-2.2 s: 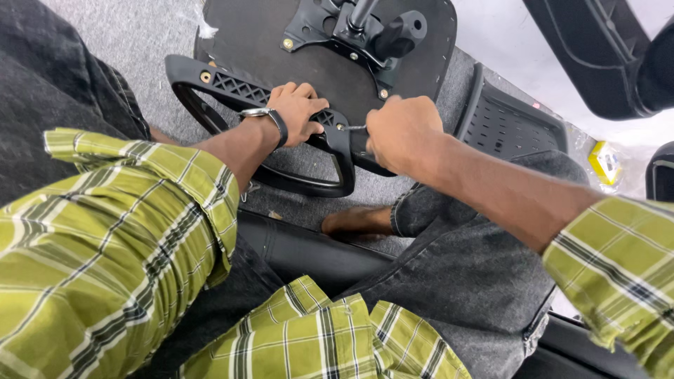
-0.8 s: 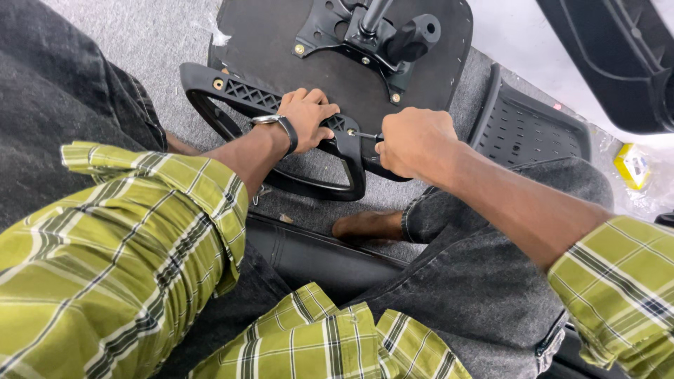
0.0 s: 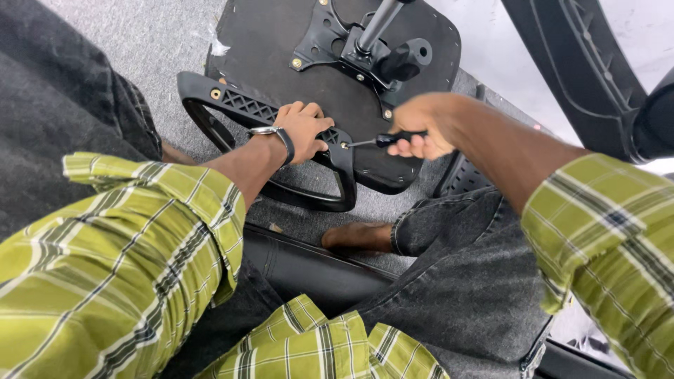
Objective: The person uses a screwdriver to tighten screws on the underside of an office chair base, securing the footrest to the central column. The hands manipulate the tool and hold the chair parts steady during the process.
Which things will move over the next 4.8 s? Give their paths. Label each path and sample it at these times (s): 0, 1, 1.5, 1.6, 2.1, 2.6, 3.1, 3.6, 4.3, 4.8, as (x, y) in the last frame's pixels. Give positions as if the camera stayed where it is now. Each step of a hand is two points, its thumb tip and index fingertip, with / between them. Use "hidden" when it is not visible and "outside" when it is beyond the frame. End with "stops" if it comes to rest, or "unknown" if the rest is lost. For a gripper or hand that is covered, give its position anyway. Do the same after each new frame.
black-handled screwdriver: (386, 140) (377, 123) (386, 139) (387, 136) (384, 143) (384, 146) (386, 146) (385, 157) (384, 147) (379, 139)
right hand: (390, 137)/(394, 150) (389, 133)/(402, 118) (382, 145)/(401, 137) (380, 135)/(398, 144) (382, 159)/(402, 151) (385, 161)/(394, 154) (367, 141)/(379, 154) (369, 152)/(378, 161) (375, 160)/(393, 162) (367, 137)/(379, 146)

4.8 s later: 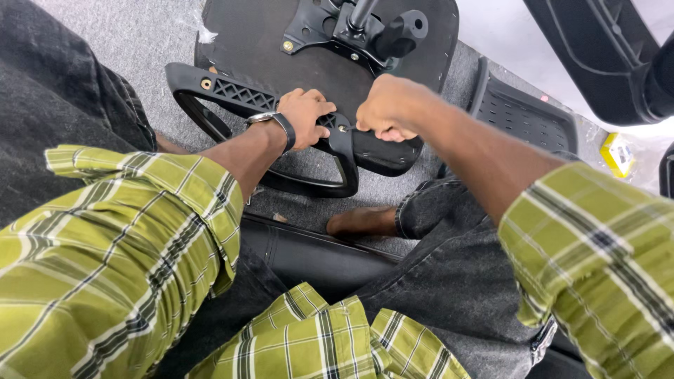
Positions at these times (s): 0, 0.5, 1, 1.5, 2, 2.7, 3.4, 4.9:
black-handled screwdriver: (376, 127) (381, 130) (379, 124) (375, 129) (376, 112) (382, 124) (378, 132) (373, 126)
left hand: (326, 135)/(332, 108) (324, 132)/(332, 106) (325, 132)/(331, 105) (325, 132)/(330, 105) (357, 124)/(358, 122) (318, 139)/(322, 109) stops
right hand: (363, 125)/(377, 134) (376, 123)/(381, 141) (368, 131)/(391, 128) (382, 146)/(386, 146) (374, 98)/(395, 114) (372, 126)/(390, 136) (385, 147)/(387, 141) (369, 140)/(380, 133)

